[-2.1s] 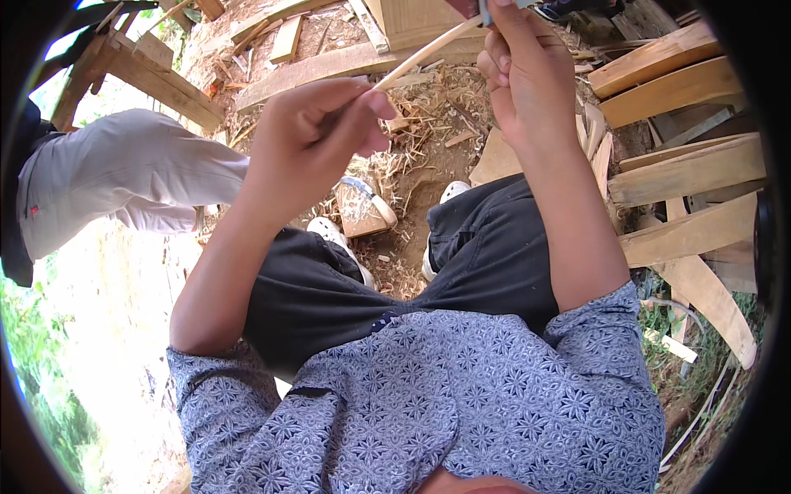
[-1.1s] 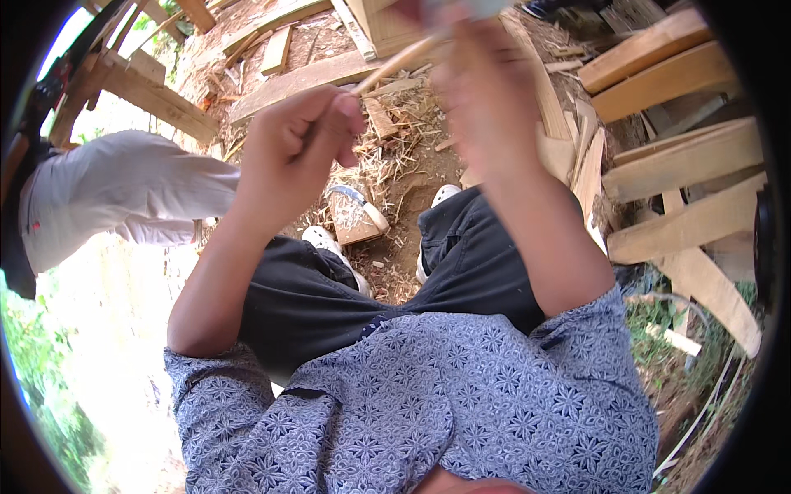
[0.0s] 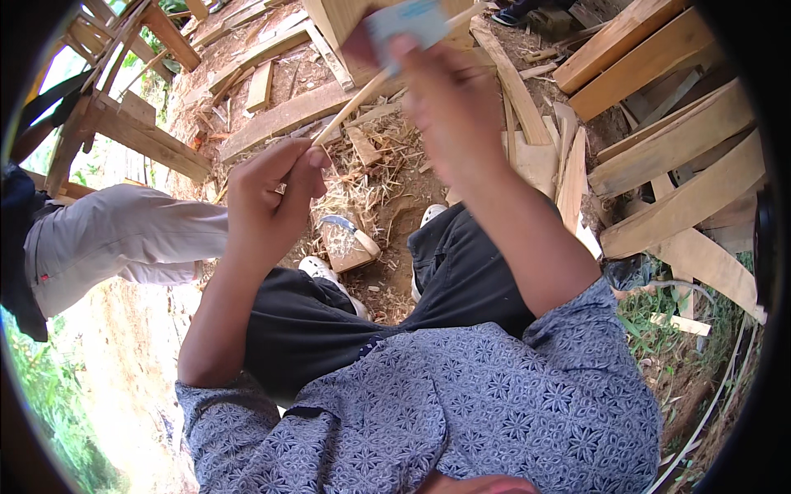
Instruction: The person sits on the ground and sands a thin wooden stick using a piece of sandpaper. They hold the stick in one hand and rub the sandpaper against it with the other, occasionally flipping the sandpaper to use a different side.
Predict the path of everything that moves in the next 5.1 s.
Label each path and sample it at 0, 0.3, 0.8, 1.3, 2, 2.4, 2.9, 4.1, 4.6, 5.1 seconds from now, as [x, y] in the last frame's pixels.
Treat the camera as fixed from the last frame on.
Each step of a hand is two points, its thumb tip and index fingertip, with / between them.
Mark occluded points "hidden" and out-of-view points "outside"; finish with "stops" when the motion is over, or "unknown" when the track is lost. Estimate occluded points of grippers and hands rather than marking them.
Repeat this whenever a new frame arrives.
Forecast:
thin wooden stick: [377, 82] [376, 86] [376, 100] [339, 106] [361, 98] [324, 127] hidden [332, 112] [290, 144] [287, 191]
folded piece of sandpaper: [395, 31] [375, 47] [440, 22] [421, 28] [451, 18] [349, 102] [454, 35] [402, 48] [332, 117] [303, 224]
left hand: [317, 149]/[324, 163] [316, 151]/[320, 157] [322, 150]/[326, 159] [303, 147]/[319, 184] [308, 142]/[318, 162] [310, 135]/[318, 161] [298, 139]/[307, 170] [280, 167]/[277, 159] [245, 174]/[241, 162] [272, 194]/[316, 183]
right hand: [408, 39]/[421, 68] [396, 51]/[405, 80] [431, 35]/[435, 58] [406, 26]/[396, 33] [415, 35]/[411, 45] [407, 38]/[403, 47] [426, 28]/[419, 41] [440, 47]/[391, 56] [361, 83]/[325, 104] [304, 202]/[300, 209]

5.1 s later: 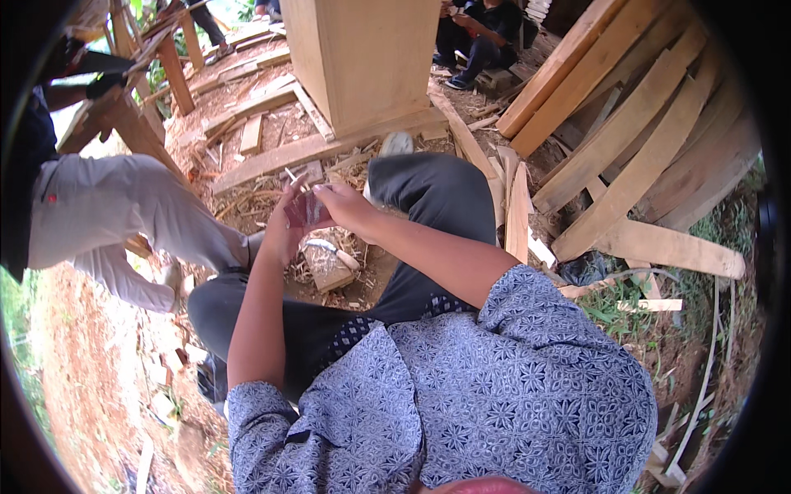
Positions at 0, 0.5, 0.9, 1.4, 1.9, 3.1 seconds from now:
thin wooden stick: [298, 185] [265, 240] [281, 263] [292, 270] [297, 242] [325, 249]
folded piece of sandpaper: [310, 207] [323, 246] [344, 261] [346, 259] [490, 210] [340, 233]
curved knife with wooden handle: [337, 252] [337, 252] [333, 255] [337, 243] [500, 191] hidden
left hand: [289, 183]/[319, 184] [288, 248]/[279, 241] [309, 272]/[298, 273] [318, 277]/[317, 279] [310, 262]/[304, 253] [314, 258]/[308, 261]
right hand: [315, 186]/[308, 198] [322, 232]/[327, 236] [341, 243]/[349, 249] [342, 241]/[349, 246] [504, 207]/[502, 212] [343, 239]/[340, 229]

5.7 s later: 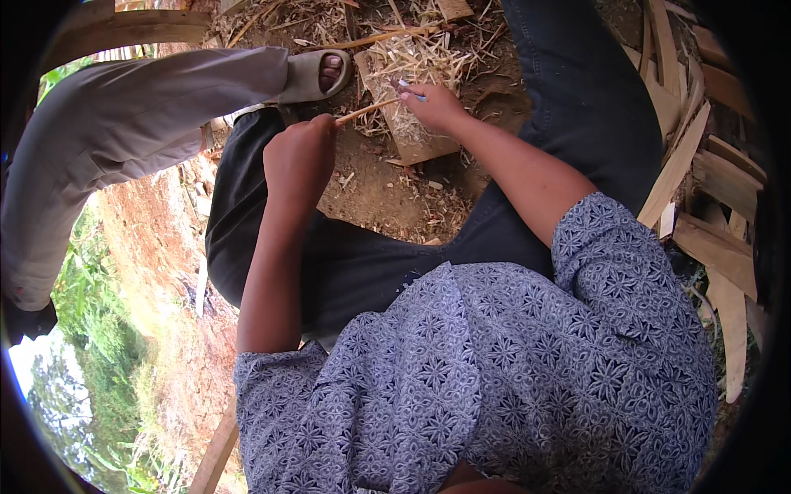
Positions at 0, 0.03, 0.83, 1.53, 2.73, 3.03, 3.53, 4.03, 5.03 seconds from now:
thin wooden stick: [367, 110] [367, 110] [350, 117] [358, 120] [359, 115] [361, 111] [355, 120] [364, 116] [372, 106]
folded piece of sandpaper: [408, 90] [409, 90] [362, 103] [376, 104] [378, 94] [375, 99] [366, 108] [390, 103] [359, 111]
right hand: [401, 95]/[405, 95] [402, 95]/[406, 96] [375, 120]/[367, 104] [376, 122]/[370, 105] [386, 106]/[373, 86] [396, 114]/[370, 90] [392, 135]/[365, 106] [388, 136]/[360, 108] [378, 136]/[357, 105]

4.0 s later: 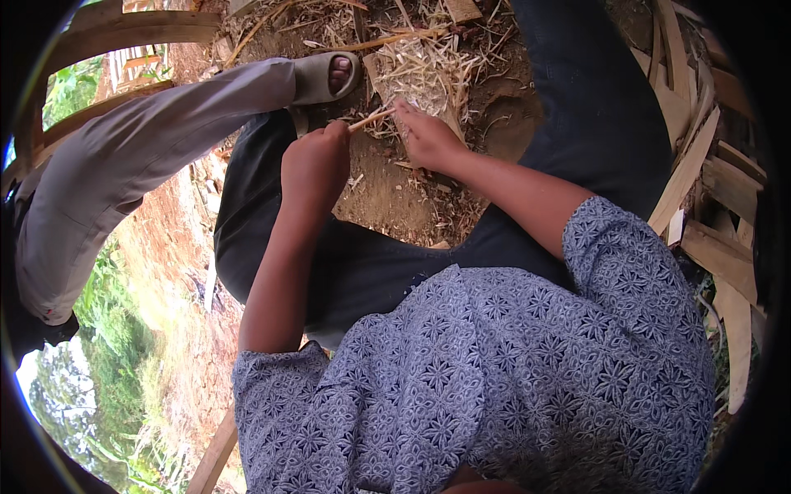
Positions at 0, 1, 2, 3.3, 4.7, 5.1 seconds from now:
folded piece of sandpaper: [398, 105] [367, 113] [383, 108] [374, 113] [395, 100] [363, 104]
left hand: [345, 134]/[339, 142] [340, 134]/[336, 138] [336, 136]/[333, 137] [338, 130]/[338, 126] [340, 133]/[343, 126] [333, 135]/[343, 121]
right hand: [397, 138]/[368, 110] [386, 138]/[365, 106] [387, 132]/[372, 103] [388, 130]/[376, 105] [392, 117]/[381, 94] [384, 126]/[369, 102]

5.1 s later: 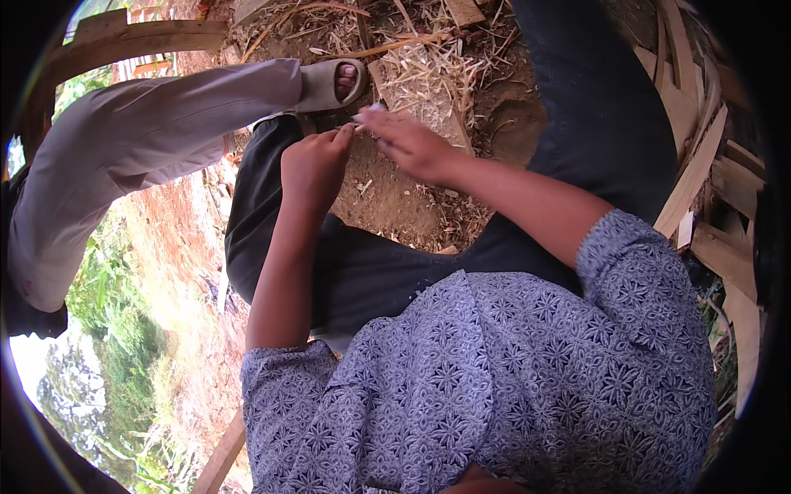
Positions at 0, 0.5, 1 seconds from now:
thin wooden stick: [362, 127] [370, 122] [383, 115]
folded piece of sandpaper: [368, 114] [401, 108] [367, 116]
right hand: [389, 135]/[375, 112] [407, 128]/[396, 102] [387, 141]/[374, 112]

